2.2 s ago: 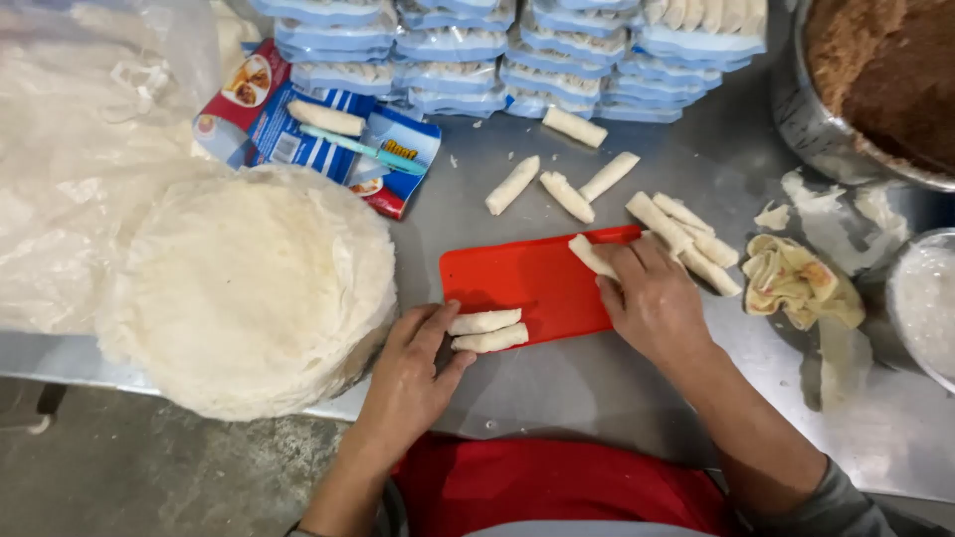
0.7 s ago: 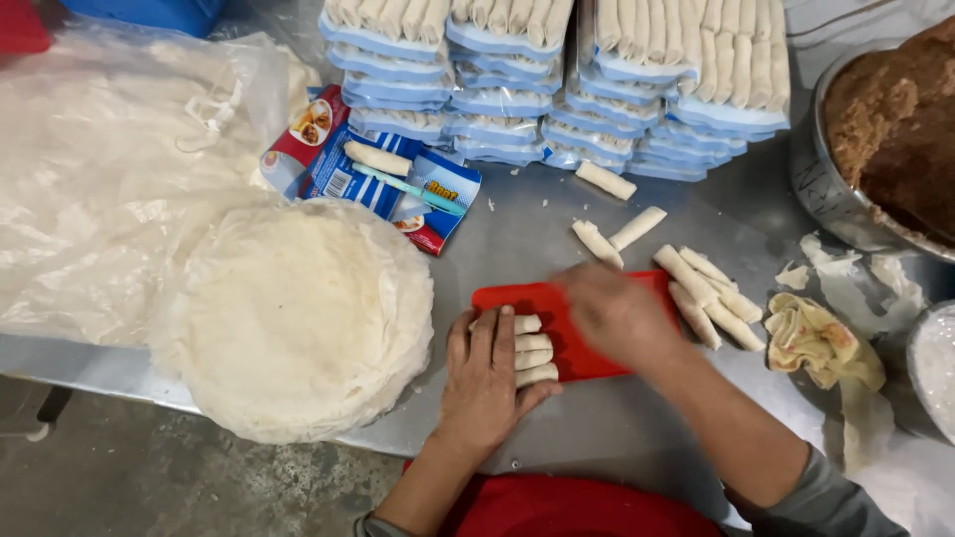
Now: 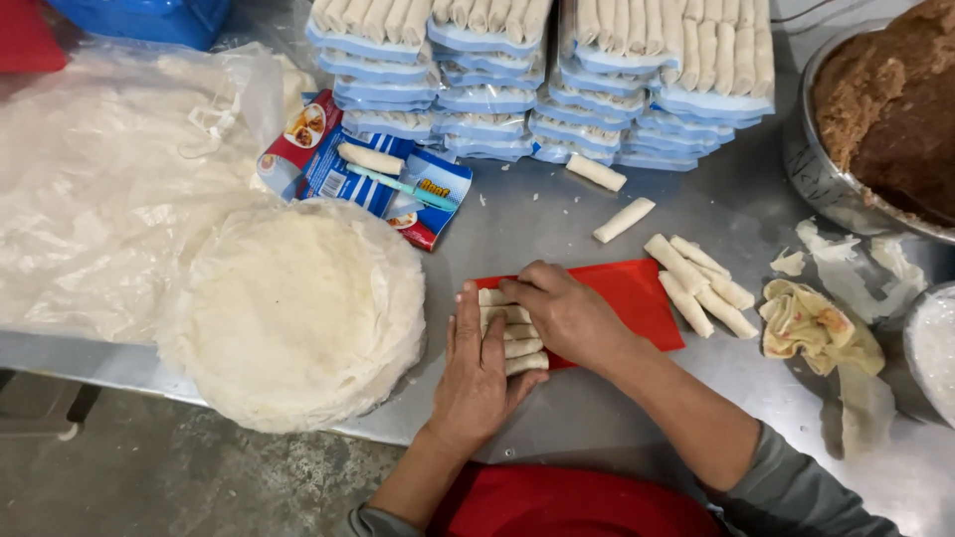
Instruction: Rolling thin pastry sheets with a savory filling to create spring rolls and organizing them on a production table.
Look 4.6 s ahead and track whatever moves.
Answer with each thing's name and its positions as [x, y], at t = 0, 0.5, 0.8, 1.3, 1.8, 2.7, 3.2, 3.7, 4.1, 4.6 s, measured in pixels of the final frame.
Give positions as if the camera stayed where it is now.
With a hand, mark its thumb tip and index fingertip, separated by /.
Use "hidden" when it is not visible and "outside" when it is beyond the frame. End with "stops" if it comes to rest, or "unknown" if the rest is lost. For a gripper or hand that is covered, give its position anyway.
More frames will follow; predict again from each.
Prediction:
red plastic tray: [597, 310] [597, 310] [597, 310] [597, 310] [597, 310] [575, 332] [584, 340] [589, 339] [589, 316] [589, 316]
spring roll: [519, 364] [532, 382] [532, 378] [528, 375] [520, 381] [520, 381] [520, 381] [538, 391] [527, 375] [511, 373]
spring roll: [518, 348] [529, 366] [530, 365] [524, 363] [516, 364] [516, 364] [516, 364] [534, 376] [522, 360] [509, 354]
spring roll: [515, 331] [527, 351] [529, 351] [521, 350] [517, 348] [517, 348] [517, 348] [534, 363] [520, 347] [505, 338]
spring roll: [507, 315] [525, 332] [528, 337] [516, 335] [509, 331] [509, 331] [528, 335] [533, 349] [518, 332] [500, 322]
spring roll: [500, 297] [522, 316] [525, 322] [510, 320] [507, 314] [507, 314] [523, 317] [528, 332] [512, 318] [499, 306]
spring roll: [624, 219] [609, 232] [593, 221] [507, 304] [502, 301] [568, 299] [570, 301] [538, 307] [510, 301] [496, 287]
left hand: [548, 371]/[504, 317] [574, 397]/[514, 303] [572, 391]/[522, 312] [571, 395]/[482, 286] [419, 330]/[428, 281] [480, 301]/[470, 293] [524, 336]/[512, 311] [567, 408]/[522, 327] [550, 399]/[491, 296] [478, 326]/[447, 270]
right hand: [529, 305]/[503, 286] [632, 221]/[591, 200] [608, 240]/[606, 210] [525, 319]/[511, 306] [566, 295]/[555, 271] [596, 306]/[588, 302] [596, 309]/[591, 301] [573, 307]/[563, 302] [531, 306]/[513, 303] [528, 312]/[533, 274]

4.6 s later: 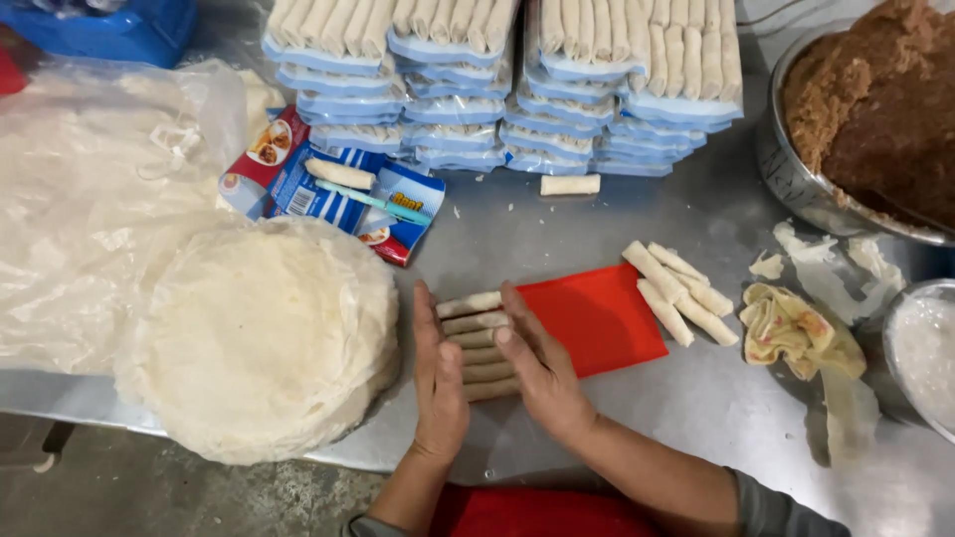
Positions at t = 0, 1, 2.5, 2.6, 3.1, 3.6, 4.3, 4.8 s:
spring roll: [570, 185] [563, 207] [589, 330] [594, 333] [594, 374] [580, 377] [589, 402] [589, 402]
spring roll: [340, 175] [341, 148] [578, 356] [580, 361] [586, 391] [576, 390] [583, 413] [583, 413]
spring roll: [654, 272] [654, 272] [654, 272] [654, 272] [654, 272] [636, 283] [599, 392] [599, 392]
spring roll: [666, 312] [666, 312] [666, 312] [666, 312] [666, 312] [668, 310] [671, 308] [577, 352]
left hand: [447, 348]/[419, 289] [322, 159]/[321, 145] [558, 376]/[553, 347] [555, 373]/[552, 349] [556, 385]/[553, 350] [559, 399]/[553, 353] [558, 410]/[536, 336] [565, 424]/[519, 308]
right hand: [502, 330]/[508, 289] [582, 220]/[582, 202] [598, 312]/[593, 310] [602, 309]/[596, 309] [577, 354]/[565, 347] [644, 294]/[649, 278] [668, 330]/[673, 301] [577, 329]/[556, 327]

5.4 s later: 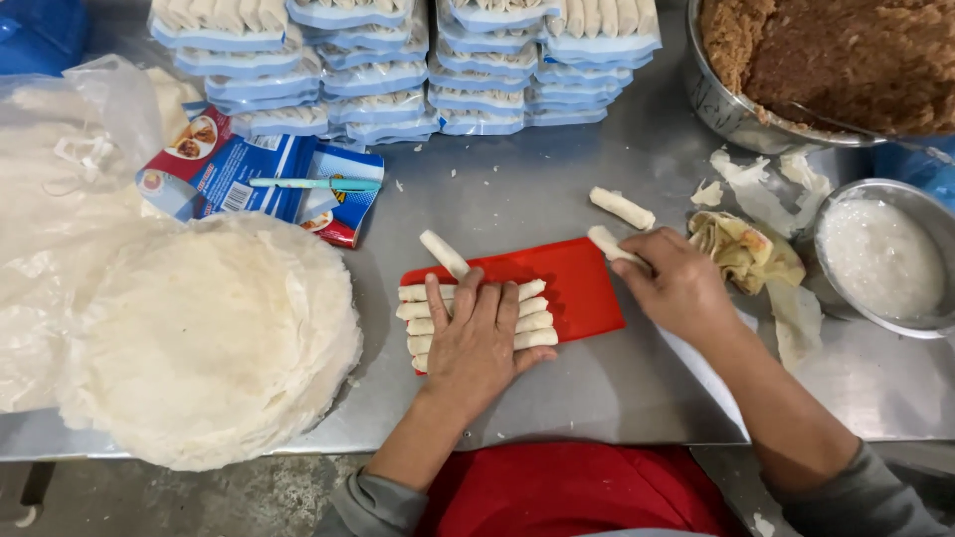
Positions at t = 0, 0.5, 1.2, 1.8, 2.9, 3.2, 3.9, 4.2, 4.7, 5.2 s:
red plastic tray: [518, 297] [518, 297] [518, 297] [518, 297] [518, 297] [518, 297] [518, 297] [518, 297] [508, 315] [519, 308]
spring roll: [443, 252] [449, 265] [442, 282] [434, 276] stops
spring roll: [613, 248] [502, 278] [514, 285] stops
spring roll: [655, 258] [655, 258] [655, 258] [579, 265] [494, 277] [484, 292] [509, 269] stops
blue and clear packaging pouch: [340, 194] [340, 194] [340, 194] [340, 194] [340, 194] [340, 194] [340, 194] [340, 194] [338, 182] [316, 143]
left hand: [553, 354]/[511, 284] [427, 262]/[448, 249] [441, 307]/[429, 253] [569, 363]/[521, 283] [524, 370]/[449, 273] [527, 371]/[447, 275] [571, 369]/[516, 260] [363, 294]/[375, 254] [376, 228]/[350, 211] [298, 169]/[287, 170]
right hand: [611, 265]/[620, 248] [520, 264]/[511, 256] [551, 269]/[541, 247] [592, 280]/[585, 264] [509, 269]/[503, 262] [513, 295]/[501, 285] [632, 223]/[644, 182] [578, 262]/[566, 238] [611, 263]/[629, 220] [617, 258]/[626, 219]

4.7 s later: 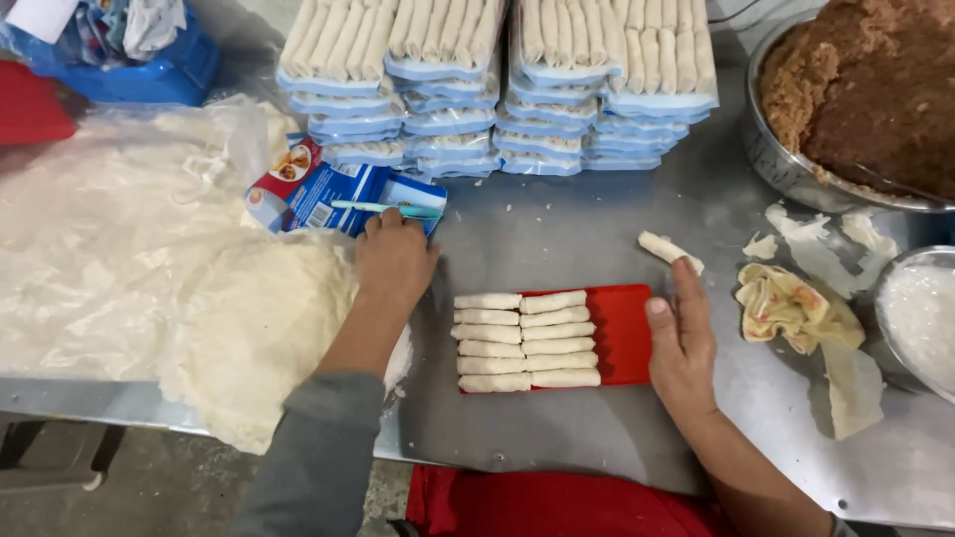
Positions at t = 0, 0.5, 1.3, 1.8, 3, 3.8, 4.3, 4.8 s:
red plastic tray: [555, 339] [562, 335] [563, 332] [563, 332] [688, 383] [692, 392] [680, 390] [653, 382]
spring roll: [494, 383] [494, 383] [494, 383] [494, 383] [611, 385] [623, 399] [617, 391] [590, 372]
spring roll: [491, 365] [491, 365] [491, 365] [491, 365] [613, 368] [620, 383] [613, 375] [590, 357]
spring roll: [489, 349] [489, 349] [489, 349] [489, 349] [614, 356] [621, 371] [614, 363] [589, 347]
spring roll: [486, 333] [486, 333] [486, 333] [486, 333] [617, 339] [621, 354] [614, 348] [588, 333]
spring roll: [486, 316] [486, 316] [486, 316] [486, 316] [620, 324] [623, 341] [617, 335] [591, 320]
spring roll: [486, 301] [486, 301] [486, 301] [486, 301] [622, 310] [619, 330] [614, 323] [589, 309]
blue and clear packaging pouch: [406, 206] [396, 171] [577, 464] [491, 485] [466, 271] [502, 247] [494, 261] [509, 288]
left hand: [434, 249]/[413, 232] [377, 193]/[368, 193] [540, 465]/[540, 471] [457, 464]/[433, 497] [552, 261]/[515, 235] [532, 289]/[526, 299] [500, 335]/[523, 307] [538, 373]/[545, 322]
right hand: [657, 302]/[678, 262] [663, 297]/[675, 261] [594, 464]/[589, 465] [526, 489]/[580, 485] [624, 426]/[644, 312] [620, 437]/[640, 337] [622, 431]/[637, 325] [595, 417]/[604, 316]

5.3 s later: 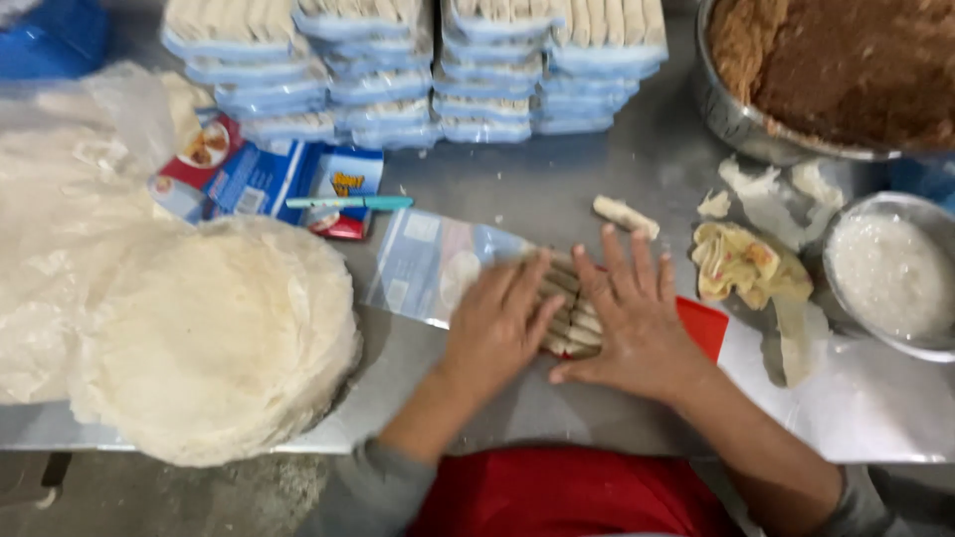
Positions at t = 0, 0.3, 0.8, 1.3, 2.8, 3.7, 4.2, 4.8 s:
red plastic tray: [619, 328] [646, 354] [573, 368] [579, 365] [800, 156] [618, 306] stops
blue and clear packaging pouch: [455, 276] [492, 320] [498, 376] [479, 361] [472, 340] [511, 371] [518, 366] [528, 374]
left hand: [558, 299]/[546, 251] [601, 397]/[571, 283] [565, 443]/[577, 308] [538, 430]/[538, 310] [481, 361]/[467, 319] [491, 369]/[499, 345] [498, 365]/[503, 342] [516, 374]/[522, 348]
right hand: [552, 379]/[575, 249] [624, 441]/[617, 298] [570, 416]/[569, 332] [589, 412]/[571, 297] [927, 174]/[866, 144] unknown

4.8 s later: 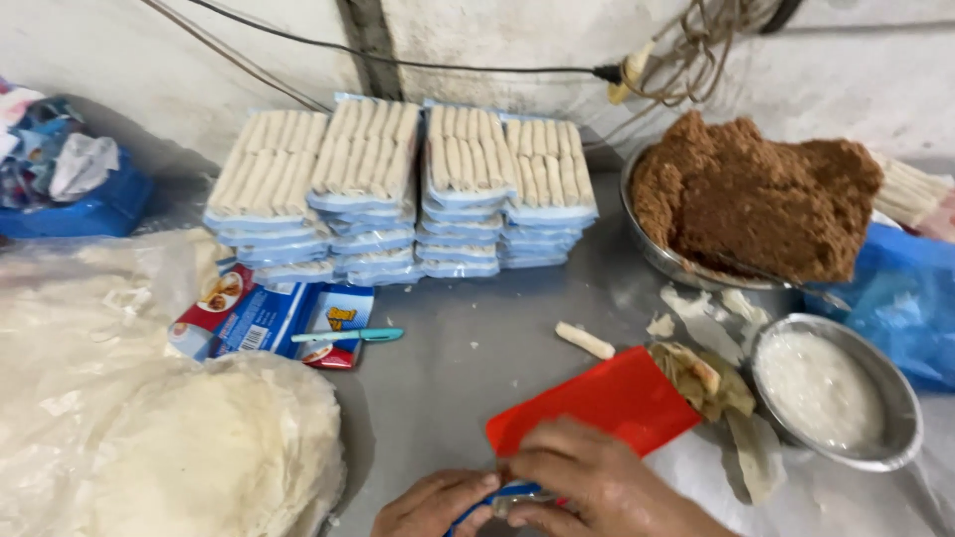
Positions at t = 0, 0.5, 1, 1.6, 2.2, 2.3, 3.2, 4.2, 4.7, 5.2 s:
spring roll: [585, 340] [585, 340] [585, 340] [585, 340] [585, 340] [585, 340] [583, 441] [485, 301] stops
blue and clear packaging pouch: [500, 504] [516, 457] [604, 139] [552, 170] [552, 170] [552, 170] [552, 170] [552, 170] hidden hidden
round thin pastry sheet: hidden hidden hidden hidden hidden hidden [211, 469] [459, 428] [499, 443] [562, 458]
left hand: [491, 503]/[496, 477] [479, 403]/[466, 363] [467, 215]/[474, 165] [461, 193]/[425, 135] [338, 146]/[290, 112] [335, 149]/[286, 111] [370, 491]/[348, 433] [489, 495]/[497, 479] [537, 522]/[539, 501] [489, 451]/[489, 446]
right hand: [512, 516]/[496, 455] [525, 406]/[543, 416] [612, 238]/[589, 211] [582, 183]/[595, 211] [482, 154]/[534, 106] [491, 151]/[541, 107] [603, 449]/[577, 422] [567, 444]/[536, 431] [579, 463]/[572, 458] [614, 419]/[609, 403]

